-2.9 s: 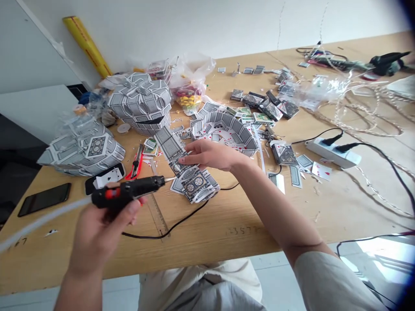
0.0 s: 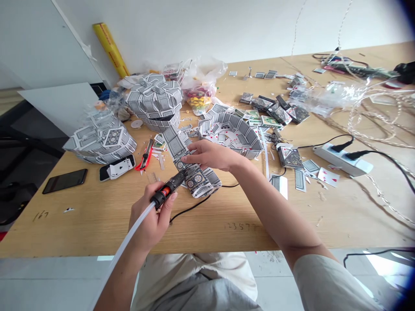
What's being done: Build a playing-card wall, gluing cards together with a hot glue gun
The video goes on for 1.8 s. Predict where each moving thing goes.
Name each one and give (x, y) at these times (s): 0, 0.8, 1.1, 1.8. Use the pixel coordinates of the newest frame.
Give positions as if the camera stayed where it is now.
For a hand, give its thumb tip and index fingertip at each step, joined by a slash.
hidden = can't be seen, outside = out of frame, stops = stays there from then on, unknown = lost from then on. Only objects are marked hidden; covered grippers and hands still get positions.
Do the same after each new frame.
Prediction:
black and red hot glue gun: (168, 189) (170, 189) (165, 189) (122, 190)
left hand: (173, 193)/(166, 188) (175, 195)/(169, 188) (170, 195)/(164, 188) (123, 193)/(132, 202)

